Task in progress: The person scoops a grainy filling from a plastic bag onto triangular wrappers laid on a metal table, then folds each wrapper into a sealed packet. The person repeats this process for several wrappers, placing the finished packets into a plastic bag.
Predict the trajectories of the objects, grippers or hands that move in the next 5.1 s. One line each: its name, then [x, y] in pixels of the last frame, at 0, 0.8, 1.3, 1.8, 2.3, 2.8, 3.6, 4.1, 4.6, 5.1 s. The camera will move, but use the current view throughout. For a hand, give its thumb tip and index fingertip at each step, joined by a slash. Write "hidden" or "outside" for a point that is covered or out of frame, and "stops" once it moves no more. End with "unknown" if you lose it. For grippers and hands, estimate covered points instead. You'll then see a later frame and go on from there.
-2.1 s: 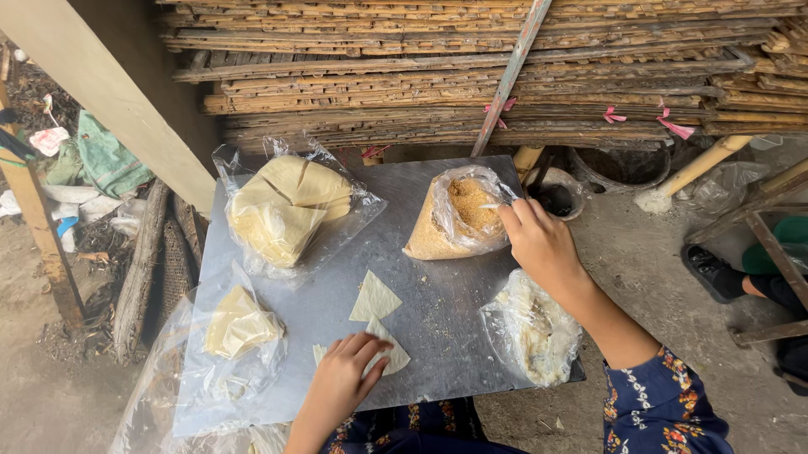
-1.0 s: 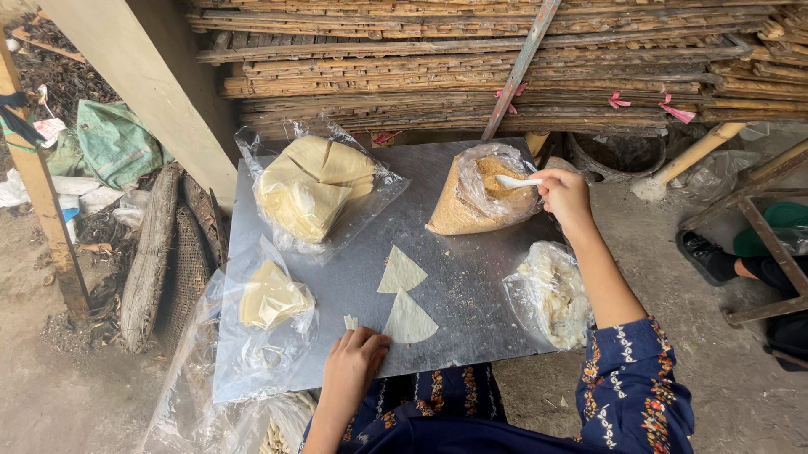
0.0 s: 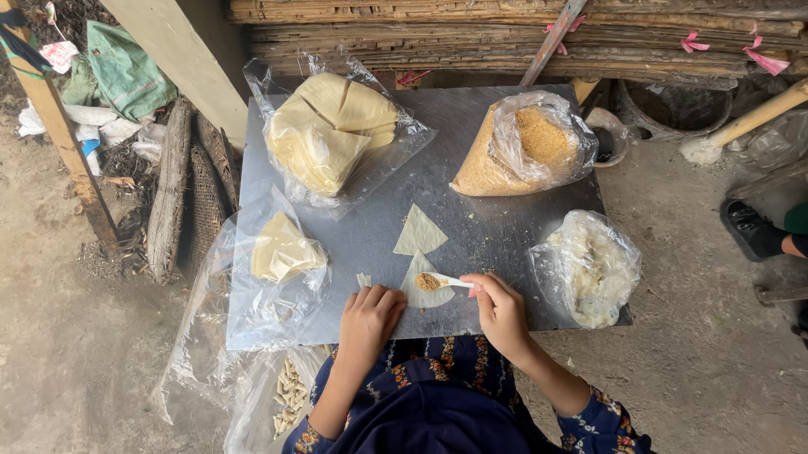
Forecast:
white plastic spoon: [442, 281] [449, 277] [442, 282] [442, 285] [448, 283] [469, 267] [476, 266] stops
left hand: [403, 303]/[400, 299] [402, 303]/[399, 293] [402, 300]/[399, 297] [400, 302]/[397, 296] [400, 299]/[397, 295] [417, 305]/[415, 290] [412, 312]/[418, 296] [414, 310]/[415, 297] [415, 305]/[415, 295] [412, 294]/[410, 289]
right hand: [475, 285]/[464, 279] [484, 286]/[475, 276] [478, 291]/[468, 283] [479, 294]/[469, 285] [484, 295]/[475, 285] [498, 281]/[499, 271] [442, 308]/[447, 297] [427, 311]/[431, 290] [425, 310]/[426, 286] [425, 300]/[425, 286]

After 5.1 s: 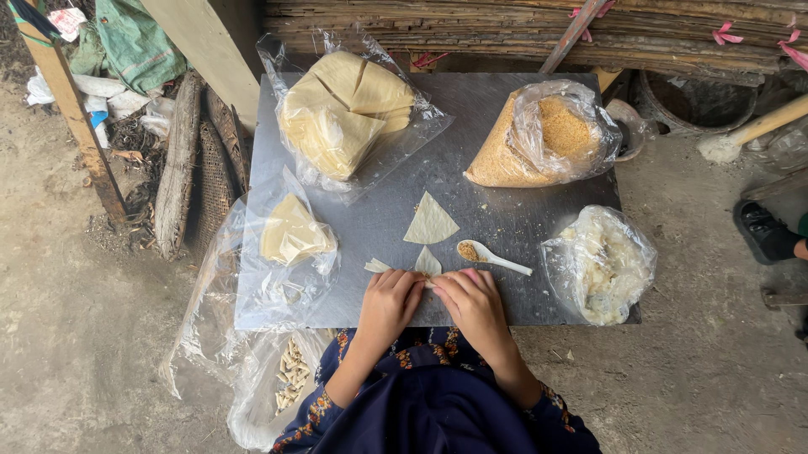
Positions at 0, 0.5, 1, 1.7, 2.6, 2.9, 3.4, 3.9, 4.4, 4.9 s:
white plastic spoon: [487, 257] [487, 257] [487, 257] [487, 257] [487, 257] [487, 257] [484, 256] [477, 249] [448, 230] [441, 226]
triangular pastry wrapper: [428, 269] [428, 268] [426, 265] [425, 261] [424, 255] [425, 254] [427, 264] [332, 371] hidden hidden
left hand: [421, 284]/[419, 279] [428, 293]/[422, 279] [424, 280]/[420, 273] [418, 272]/[419, 263] [419, 274]/[420, 252] [419, 273]/[422, 249] [421, 272]/[417, 259] [325, 374]/[330, 366] [304, 353]/[292, 363] [362, 362]/[358, 375]
right hand: [433, 291]/[434, 277] [435, 277]/[435, 269] [431, 277]/[431, 268] [424, 278]/[426, 263] [431, 269]/[427, 251] [430, 262]/[428, 246] [494, 270]/[509, 250] [497, 265]/[499, 254] [475, 245]/[475, 232] [469, 238]/[466, 224]

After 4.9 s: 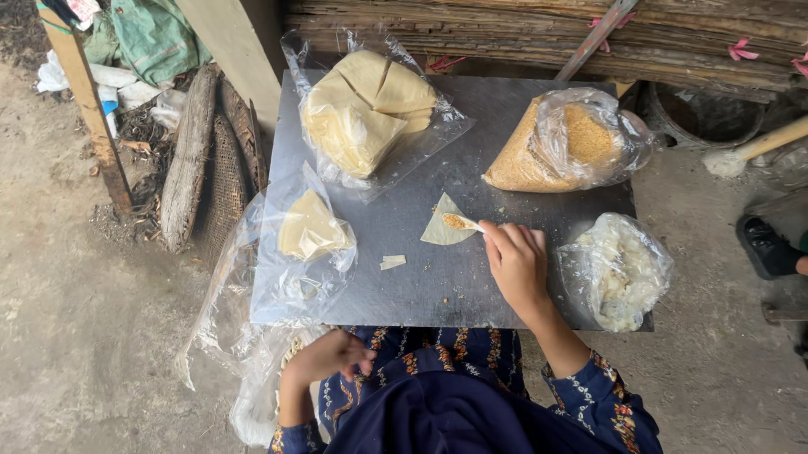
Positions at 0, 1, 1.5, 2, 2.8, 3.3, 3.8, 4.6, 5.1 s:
white plastic spoon: [465, 223] [503, 218] [510, 214] stops
triangular pastry wrapper: [446, 223] [450, 221] [450, 218] [452, 219] [454, 230] [454, 253] [453, 255] [448, 255] [447, 251]
left hand: [373, 355]/[368, 367] [434, 240]/[429, 224] [439, 245]/[449, 229] [440, 241]/[442, 236] [445, 246]/[443, 241] [447, 276]/[449, 265] [443, 283]/[448, 267] [447, 273]/[444, 269] [448, 269]/[443, 260]
right hand: [486, 237]/[484, 222] [496, 239]/[508, 220] [468, 234]/[473, 226] [471, 232]/[475, 229] [474, 242]/[479, 242] [464, 275]/[467, 252] [466, 277]/[469, 253] [455, 279]/[456, 269] [452, 263]/[453, 257]

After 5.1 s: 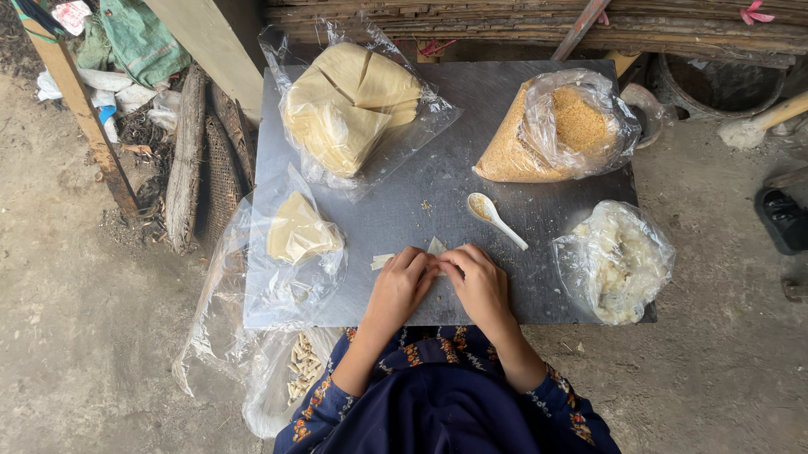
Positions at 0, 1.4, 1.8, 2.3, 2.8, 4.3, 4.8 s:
left hand: [437, 271]/[432, 262] [431, 265]/[430, 251] [427, 263]/[428, 247] [427, 265]/[429, 240] [422, 259]/[424, 230] [251, 362]/[261, 357] [237, 356]/[236, 351]
right hand: [442, 264]/[443, 258] [444, 264]/[438, 246] [443, 260]/[435, 240] [438, 256]/[436, 236] [462, 257]/[445, 223] [504, 278]/[498, 270] [490, 284]/[485, 276]

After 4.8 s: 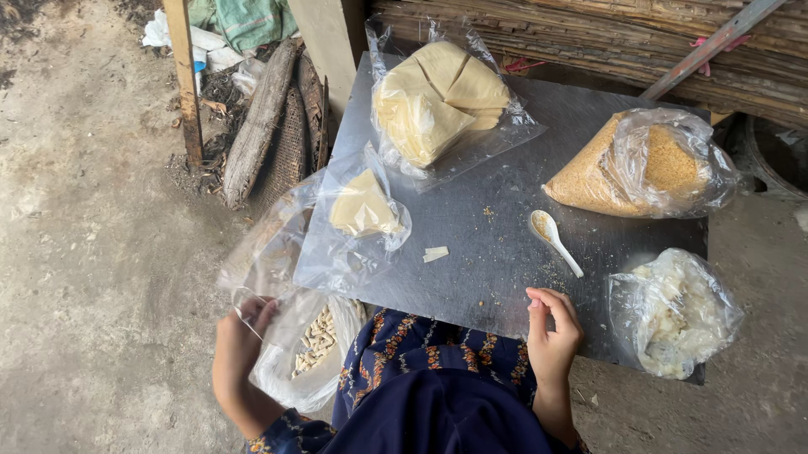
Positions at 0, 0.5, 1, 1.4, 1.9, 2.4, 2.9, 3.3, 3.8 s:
small stack of triangular wrappers: hidden hidden [363, 200] [365, 205] [293, 287] [337, 241] [438, 266] [419, 253] [419, 251]
left hand: [273, 309]/[272, 304] [309, 257]/[315, 256] [346, 213]/[334, 191] [345, 225]/[349, 205] [267, 300]/[270, 298] [354, 281]/[342, 278] [417, 269]/[413, 244] [397, 254]/[391, 250] [381, 244]/[380, 243]
right hand: [534, 298]/[531, 289] [502, 295]/[498, 287] [502, 292]/[497, 284] [501, 292]/[496, 284] [498, 293]/[492, 286] [496, 295]/[491, 287] [432, 308]/[432, 282] [434, 286]/[435, 264] [566, 255]/[576, 244]

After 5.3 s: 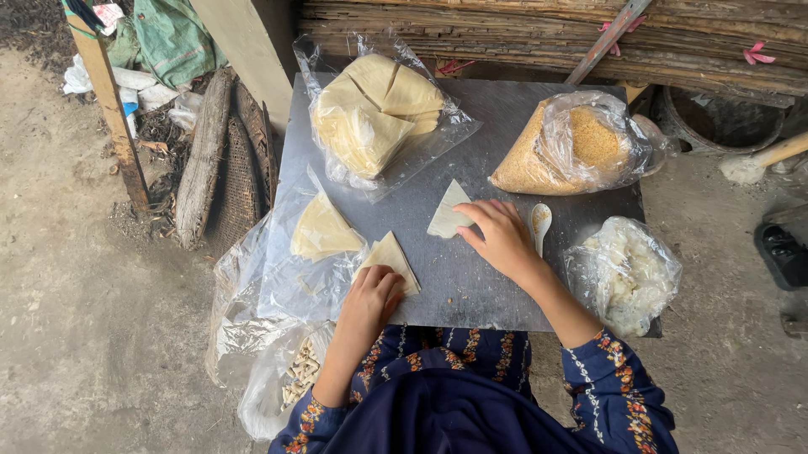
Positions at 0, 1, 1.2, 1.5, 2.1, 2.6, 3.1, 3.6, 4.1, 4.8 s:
triangular pastry wrapper: [451, 212] [455, 178] [453, 189] stops
triangular pastry wrapper: hidden hidden hidden hidden hidden [386, 278] [402, 275] [444, 253] [451, 207] [457, 220]
triangular pastry wrapper: hidden hidden hidden hidden hidden hidden hidden [370, 283] [374, 283] [410, 292]
left hand: [402, 298]/[401, 280] [396, 299]/[397, 279] [382, 303]/[388, 279] [382, 299]/[385, 280] [368, 287]/[370, 276] [370, 282]/[364, 270] [407, 295]/[398, 282] [346, 285]/[353, 278] [364, 287]/[370, 277] [402, 295]/[402, 300]
right hand: [460, 232]/[458, 212] [460, 183]/[459, 178] [460, 210]/[459, 205] [453, 211]/[457, 207] [441, 251]/[435, 220] [400, 285]/[401, 281] [412, 286]/[406, 288] [470, 238]/[458, 241] [463, 228]/[465, 226] [455, 274]/[460, 246]

